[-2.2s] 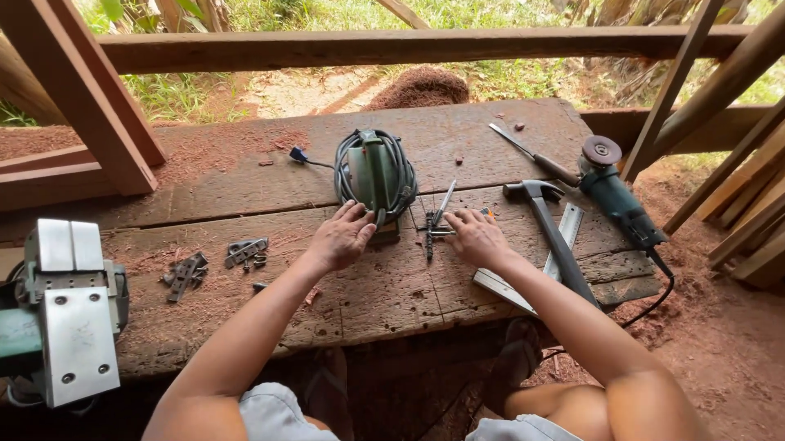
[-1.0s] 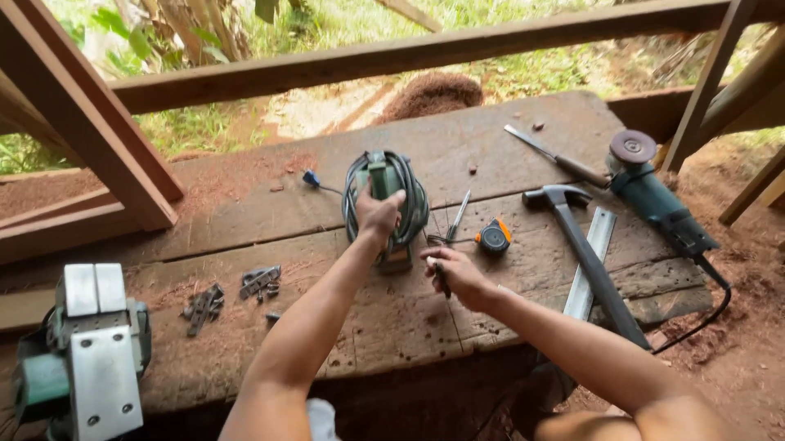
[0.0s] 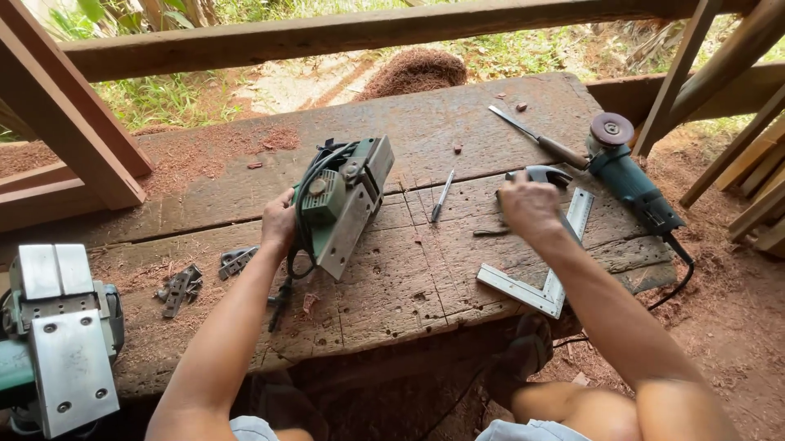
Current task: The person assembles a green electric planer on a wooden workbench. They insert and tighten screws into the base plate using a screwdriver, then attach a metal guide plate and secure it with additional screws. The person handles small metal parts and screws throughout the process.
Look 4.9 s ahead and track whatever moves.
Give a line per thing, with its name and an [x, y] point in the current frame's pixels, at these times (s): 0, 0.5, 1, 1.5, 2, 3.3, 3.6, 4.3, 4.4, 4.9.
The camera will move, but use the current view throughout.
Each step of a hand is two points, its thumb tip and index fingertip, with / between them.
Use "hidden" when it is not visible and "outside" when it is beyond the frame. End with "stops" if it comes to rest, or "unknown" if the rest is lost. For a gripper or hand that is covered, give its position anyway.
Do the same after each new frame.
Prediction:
green electric planer with wrapped cord: [345, 203] [333, 200] [336, 200] [363, 253] [370, 259] [381, 255] stops
black T-handle socket wrench: [491, 233] [491, 233] [444, 228] [446, 247] [430, 233] [356, 250] [358, 253] [356, 272] [357, 268] [350, 262]
white pen with black cap: [443, 197] [496, 187] [485, 206] stops
left hand: [307, 196]/[305, 195] [256, 169]/[265, 184] [324, 193]/[296, 162] [366, 257]/[319, 229] [388, 211]/[366, 178] [377, 217]/[376, 210] [376, 217]/[375, 209] [374, 196]/[353, 179] [356, 187]/[347, 179] [380, 216]/[358, 178]
right hand: [515, 203]/[519, 199] [484, 207]/[502, 211] [451, 214]/[445, 212] [431, 224]/[432, 227] [423, 225]/[419, 220] [396, 218]/[407, 215] [401, 221]/[408, 219] [415, 228]/[409, 217] [413, 226]/[405, 217] [401, 229]/[399, 218]

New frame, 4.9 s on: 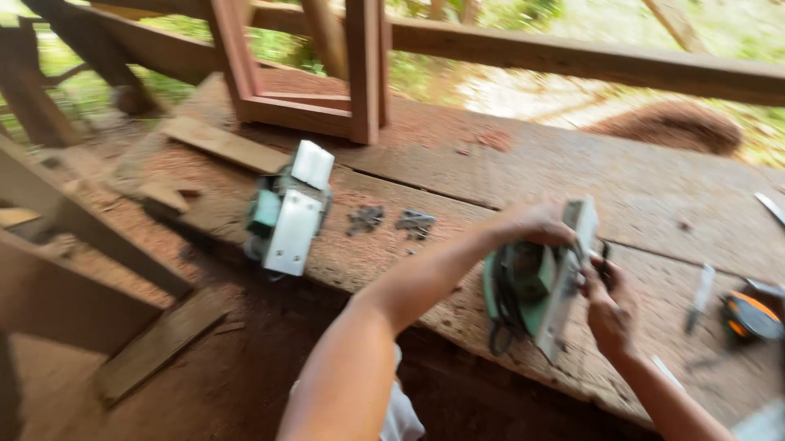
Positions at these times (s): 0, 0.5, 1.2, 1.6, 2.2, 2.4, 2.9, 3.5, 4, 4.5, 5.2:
black T-handle socket wrench: [601, 267] [629, 265] [604, 245] [603, 230] [610, 229] [614, 230] [611, 236] [608, 249] [596, 256] [610, 245] [607, 256]
left hand: [574, 247]/[566, 201] [569, 243]/[572, 204] [572, 236]/[571, 206] [632, 211]/[589, 184] [615, 211]/[596, 194] [620, 213]/[605, 194] [628, 227]/[621, 204] [587, 260]/[594, 254] [590, 269]/[594, 247] [593, 258]/[586, 253] [580, 261]/[594, 253]
right hand: [590, 270]/[591, 259] [635, 274]/[635, 266] [605, 246]/[599, 234] [602, 237]/[596, 239] [607, 221]/[605, 229] [607, 225]/[608, 235] [607, 238]/[617, 235] [615, 275]/[605, 262] [615, 264]/[607, 250] [620, 248]/[609, 266] [612, 263]/[604, 258]

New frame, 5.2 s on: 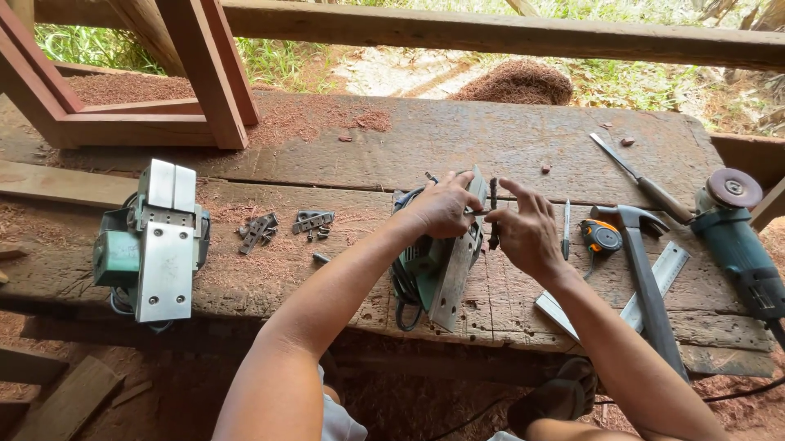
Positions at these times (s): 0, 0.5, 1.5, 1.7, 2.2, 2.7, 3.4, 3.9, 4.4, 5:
black T-handle socket wrench: [492, 213] [492, 216] [490, 205] [494, 214] [517, 220] [501, 223] [493, 222] [507, 219] [503, 223] [499, 220]
left hand: [472, 224]/[483, 213] [474, 228]/[466, 218] [473, 228]/[468, 218] [466, 228]/[473, 221] [465, 222]/[463, 219] [465, 226]/[466, 222] [464, 222]/[464, 218] [467, 183]/[464, 181] [475, 208]/[470, 186] [484, 201]/[470, 183]
right hand: [498, 219]/[491, 216] [500, 207]/[492, 227] [485, 220]/[484, 210] [497, 220]/[494, 210] [516, 228]/[511, 219] [502, 237]/[496, 229] [498, 233]/[493, 222] [511, 223]/[508, 208] [508, 220]/[497, 218] [495, 220]/[488, 213]

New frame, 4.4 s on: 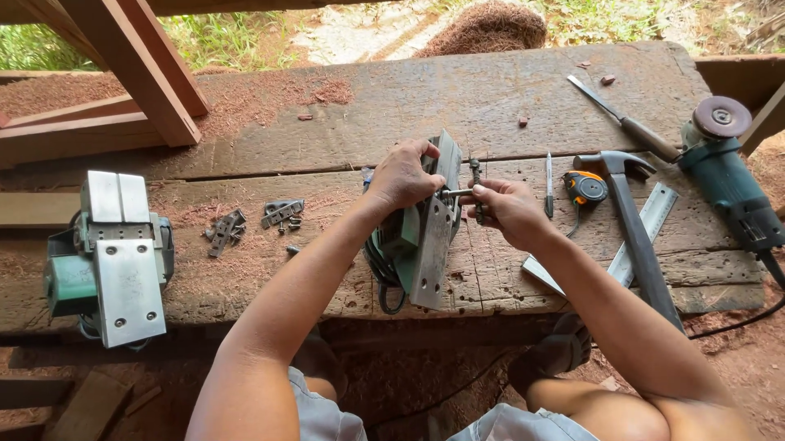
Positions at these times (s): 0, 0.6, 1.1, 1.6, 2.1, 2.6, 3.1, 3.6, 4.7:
left hand: [441, 180]/[433, 157] [448, 172]/[432, 153] [479, 160]/[458, 135] [475, 156]/[457, 137] [486, 156]/[448, 141] [483, 160]/[447, 136] [470, 163]/[466, 141] [454, 195]/[464, 187] [454, 203]/[454, 193]
right hand: [478, 187]/[466, 187] [463, 190]/[456, 183] [464, 180]/[461, 183] [466, 171]/[465, 187] [463, 170]/[465, 183] [464, 174]/[463, 168] [480, 202]/[476, 187] [473, 196]/[468, 180] [476, 198]/[476, 176]

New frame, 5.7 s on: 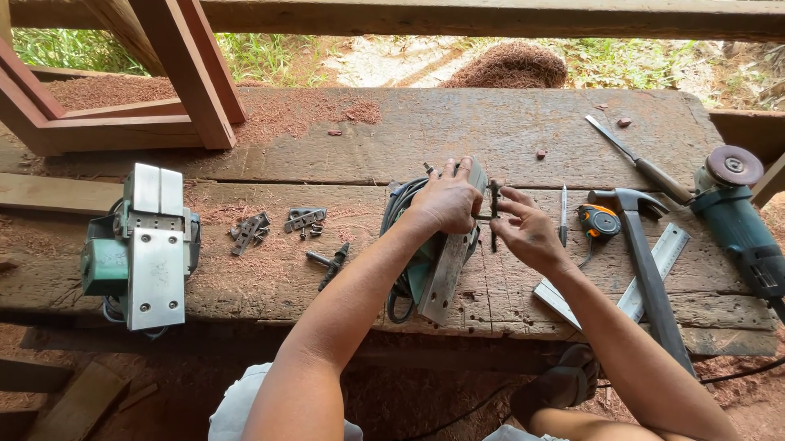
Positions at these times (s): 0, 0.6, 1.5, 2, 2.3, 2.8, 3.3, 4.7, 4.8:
black T-handle socket wrench: [493, 217] [493, 217] [494, 217] [493, 218] [494, 219] [490, 221] [515, 207] [488, 222] [487, 224]
left hand: [470, 223]/[474, 216] [468, 221]/[479, 216] [467, 222]/[480, 213] [467, 220]/[474, 215] [469, 224]/[477, 217] [465, 222]/[469, 216] [465, 220]/[474, 216] [522, 197]/[482, 151] [519, 200]/[480, 154]
right hand: [494, 217]/[489, 213] [496, 228]/[489, 225] [501, 234]/[485, 215] [488, 230]/[503, 206] [493, 232]/[485, 229] [505, 209]/[496, 240] [513, 212]/[509, 203] [488, 217]/[485, 216] [490, 212]/[486, 211]

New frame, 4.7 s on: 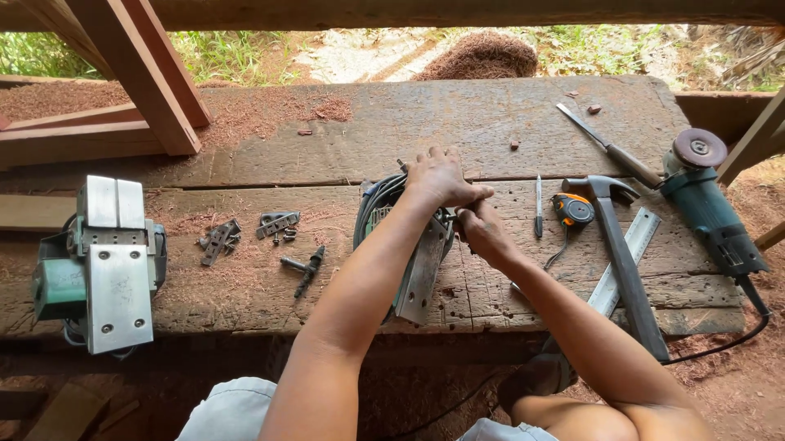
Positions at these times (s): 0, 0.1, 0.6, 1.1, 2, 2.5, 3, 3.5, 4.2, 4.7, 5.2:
left hand: [493, 190]/[452, 146] [491, 193]/[451, 148] [474, 187]/[450, 154] [487, 187]/[462, 153] [424, 205]/[421, 175] [426, 207]/[435, 205] [428, 208]/[439, 206] [425, 213]/[436, 213] [424, 212]/[431, 211] [427, 212]/[434, 211] [414, 213]/[418, 215]
right hand: [462, 211]/[460, 211] [464, 206]/[460, 205] [463, 197]/[463, 205] [465, 208]/[466, 195] [458, 220]/[474, 221] [463, 241]/[442, 223] [475, 222]/[479, 199] [474, 234]/[464, 223] [468, 227]/[472, 198] [472, 227]/[466, 219] [468, 240]/[459, 233]

